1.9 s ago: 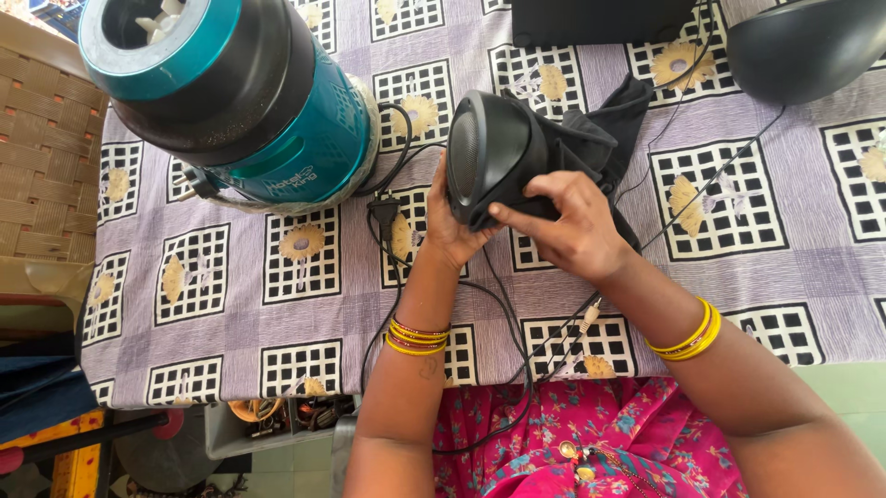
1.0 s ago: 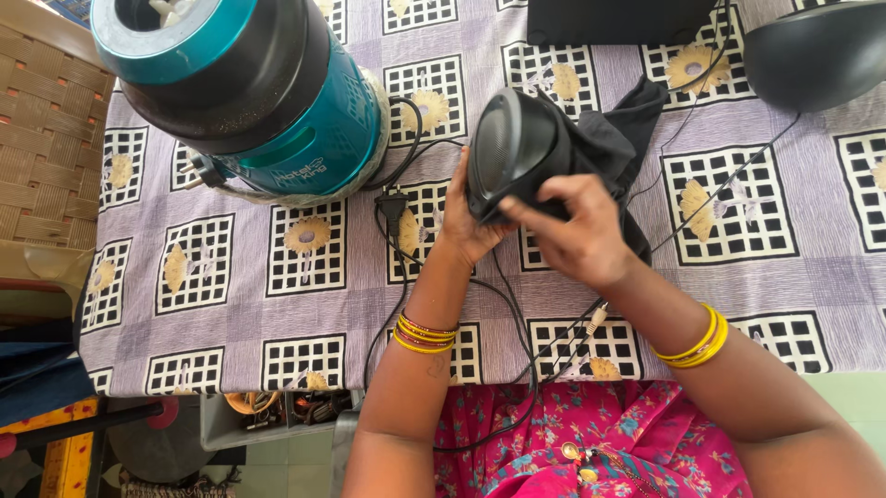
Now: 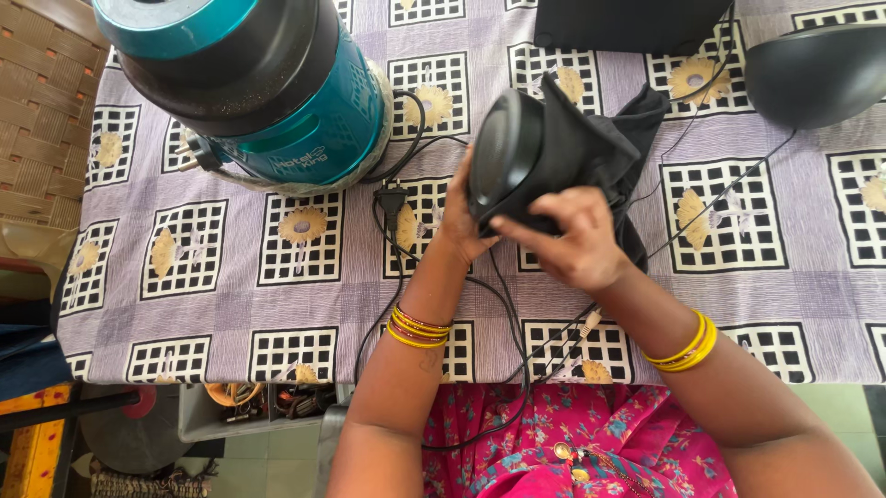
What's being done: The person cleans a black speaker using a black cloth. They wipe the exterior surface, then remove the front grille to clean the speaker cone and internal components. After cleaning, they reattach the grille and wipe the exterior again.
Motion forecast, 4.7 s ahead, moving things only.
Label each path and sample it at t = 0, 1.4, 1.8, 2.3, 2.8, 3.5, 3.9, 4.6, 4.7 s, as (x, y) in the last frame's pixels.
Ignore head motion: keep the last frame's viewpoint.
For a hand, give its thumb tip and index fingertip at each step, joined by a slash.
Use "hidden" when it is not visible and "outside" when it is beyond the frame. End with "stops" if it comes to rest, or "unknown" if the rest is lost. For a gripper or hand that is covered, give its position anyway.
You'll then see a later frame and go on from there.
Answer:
round black speaker: (512, 152) (540, 184) (480, 145) (545, 184) (499, 151) (528, 179) (552, 175) (560, 184) (553, 180)
black cloth: (595, 152) (633, 130) (613, 149) (608, 246) (622, 135) (613, 141) (607, 234) (615, 243) (609, 242)
left hand: (469, 146)/(519, 144) (484, 151)/(530, 155) (438, 158)/(494, 148) (487, 153)/(519, 156) (448, 152)/(464, 141) (562, 214)/(520, 134) (569, 216)/(520, 139) (574, 228)/(534, 146) (557, 236)/(525, 140)
right hand: (535, 232)/(503, 221) (594, 157)/(572, 137) (549, 203)/(531, 175) (608, 147)/(600, 127) (578, 168)/(576, 144) (574, 207)/(547, 184) (605, 152)/(581, 137) (599, 136)/(563, 132) (600, 134)/(563, 138)

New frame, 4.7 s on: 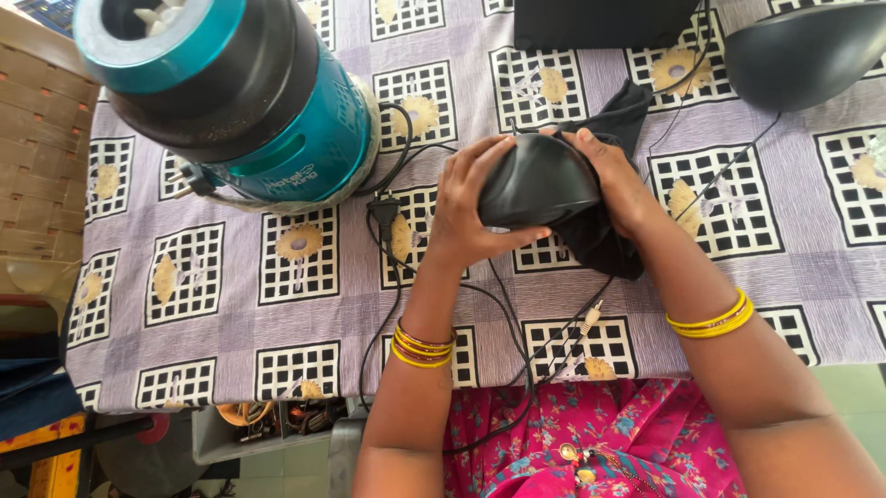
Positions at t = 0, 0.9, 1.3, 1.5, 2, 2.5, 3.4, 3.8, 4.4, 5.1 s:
round black speaker: (537, 180) (464, 160) (498, 142) (515, 167) (513, 168) (530, 179) (510, 172) (506, 167) (513, 171) (519, 168)
black cloth: (598, 238) (590, 146) (573, 207) (582, 215) (572, 132) (604, 137) (608, 143) (576, 161) (599, 124) (599, 126)
left hand: (546, 235)/(507, 142) (480, 181)/(422, 132) (499, 179)/(445, 130) (526, 215)/(480, 136) (533, 222)/(503, 131) (541, 227)/(504, 134) (506, 193)/(475, 133) (483, 167)/(459, 138) (497, 172)/(476, 137) (495, 167)/(475, 138)
right hand: (582, 131)/(546, 137) (524, 195)/(520, 148) (574, 138)/(565, 115) (583, 138)/(570, 114) (511, 226)/(509, 218) (574, 134)/(545, 125) (577, 141)/(552, 134) (597, 138)/(593, 115) (563, 171)/(540, 141) (568, 174)/(566, 166)

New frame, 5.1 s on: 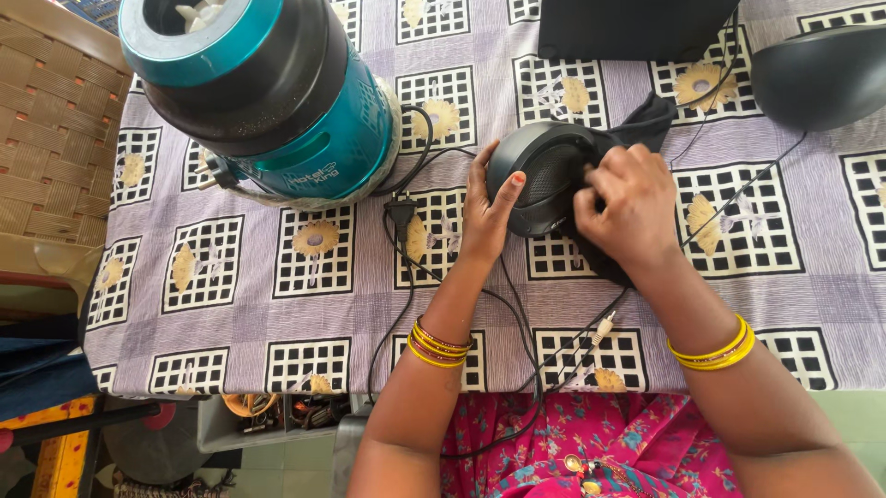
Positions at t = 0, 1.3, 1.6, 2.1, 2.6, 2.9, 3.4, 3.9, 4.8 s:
round black speaker: (540, 177) (515, 157) (520, 170) (506, 160) (527, 164) (534, 179) (539, 180) (541, 171) (542, 169)
black cloth: (623, 138) (614, 167) (597, 227) (620, 153) (615, 170) (618, 136) (602, 232) (630, 148) (626, 163)
left hand: (516, 175)/(497, 145) (460, 167)/(466, 152) (459, 172)/(467, 152) (441, 171)/(455, 157) (471, 167)/(481, 147) (502, 177)/(492, 148) (511, 176)/(493, 143) (522, 182)/(500, 140) (511, 176)/(498, 140)
right hand: (589, 185)/(587, 177) (528, 229)/(511, 206) (587, 173)/(579, 154) (539, 216)/(538, 199) (519, 234)/(515, 218) (581, 174)/(581, 155) (597, 167)/(594, 154) (546, 202)/(547, 187) (533, 225)/(529, 213)

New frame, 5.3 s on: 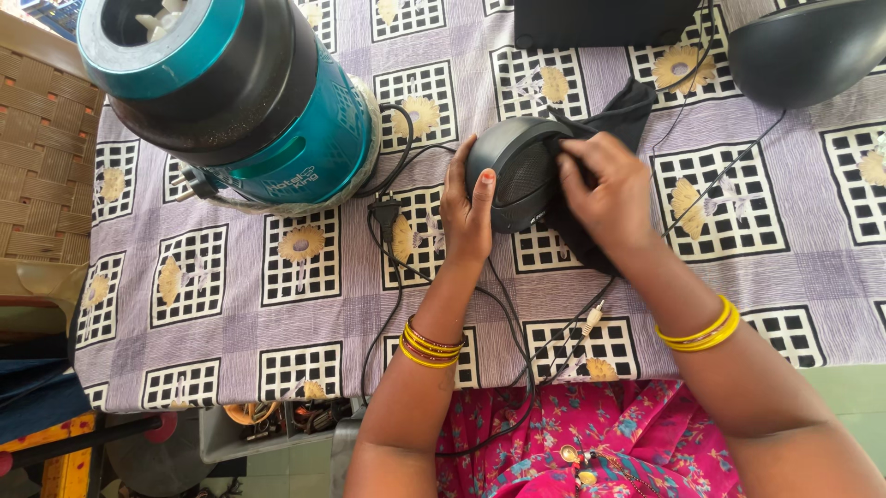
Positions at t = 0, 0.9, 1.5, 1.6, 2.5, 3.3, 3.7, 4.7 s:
round black speaker: (519, 173) (515, 168) (516, 169) (517, 169) (518, 168) (462, 142) (486, 137) (462, 151)
black cloth: (609, 125) (607, 136) (609, 136) (607, 149) (602, 238) (582, 188) (590, 139) (568, 145)
left hand: (486, 171)/(472, 138) (479, 166)/(467, 138) (479, 164)/(469, 136) (480, 167)/(470, 137) (499, 169)/(472, 136) (410, 162)/(456, 145) (435, 160)/(491, 145) (415, 162)/(468, 146)
right hand: (563, 156)/(563, 137) (541, 192)/(539, 176) (545, 197)/(540, 183) (529, 216)/(524, 199) (567, 185)/(570, 171) (595, 144)/(602, 137) (530, 214)/(537, 145) (503, 256)/(488, 195)

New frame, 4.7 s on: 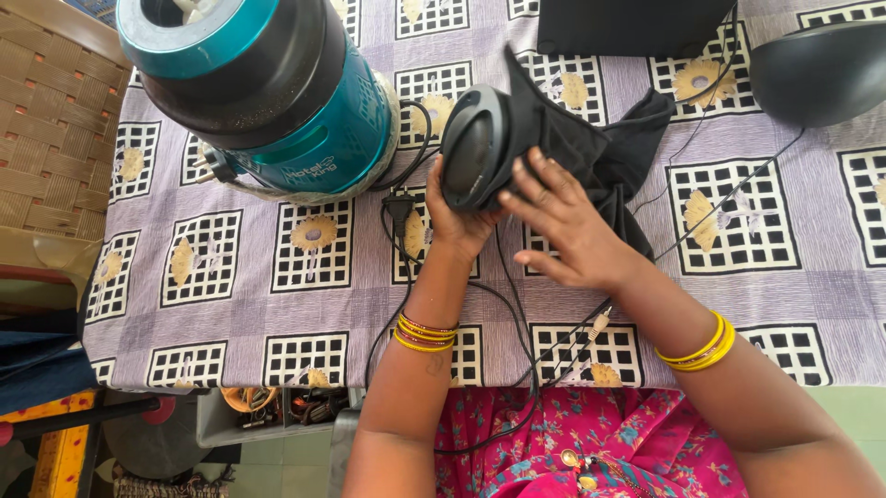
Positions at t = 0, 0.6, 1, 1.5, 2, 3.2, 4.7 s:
round black speaker: (480, 148) (529, 187) (524, 172) (523, 174) (540, 169) (549, 172) (518, 158)
black cloth: (588, 145) (630, 141) (632, 147) (631, 139) (642, 137) (641, 134) (625, 142)
left hand: (434, 157)/(487, 144) (477, 167)/(513, 165) (471, 164)/(501, 160) (466, 167)/(502, 156) (469, 163)/(526, 167) (501, 208)/(497, 125) (457, 175)/(479, 141)
right hand: (516, 252)/(505, 191) (609, 156)/(570, 129) (578, 209)/(578, 139) (583, 214)/(578, 146) (616, 142)/(574, 123) (631, 149)/(603, 111) (560, 189)/(565, 134)

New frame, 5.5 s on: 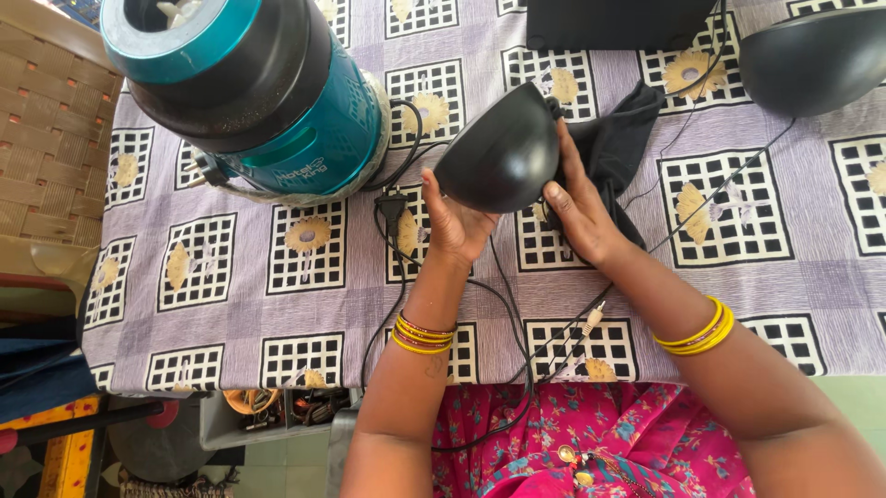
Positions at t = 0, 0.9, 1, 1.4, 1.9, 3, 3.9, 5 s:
round black speaker: (501, 152) (526, 155) (527, 145) (506, 165) (520, 173) (473, 115) (499, 30) outside
black cloth: (612, 149) (623, 139) (625, 130) (594, 136) (616, 131) (627, 198) (603, 203) (590, 158)
round black speaker: (813, 62) (813, 62) (813, 62) (813, 62) (813, 62) (813, 62) (813, 62) outside
left hand: (420, 172)/(480, 146) (448, 173)/(475, 132) (450, 161)/(471, 135) (488, 182)/(470, 133) (463, 197)/(478, 133) (462, 133)/(417, 118) (526, 73)/(463, 13) outside/(776, 64)
right hand: (543, 185)/(563, 121) (587, 156)/(569, 115) (565, 169)/(586, 111) (515, 233)/(528, 171) (578, 187)/(579, 114) (705, 137)/(712, 111) (642, 140)/(640, 121) (621, 127)/(613, 111)

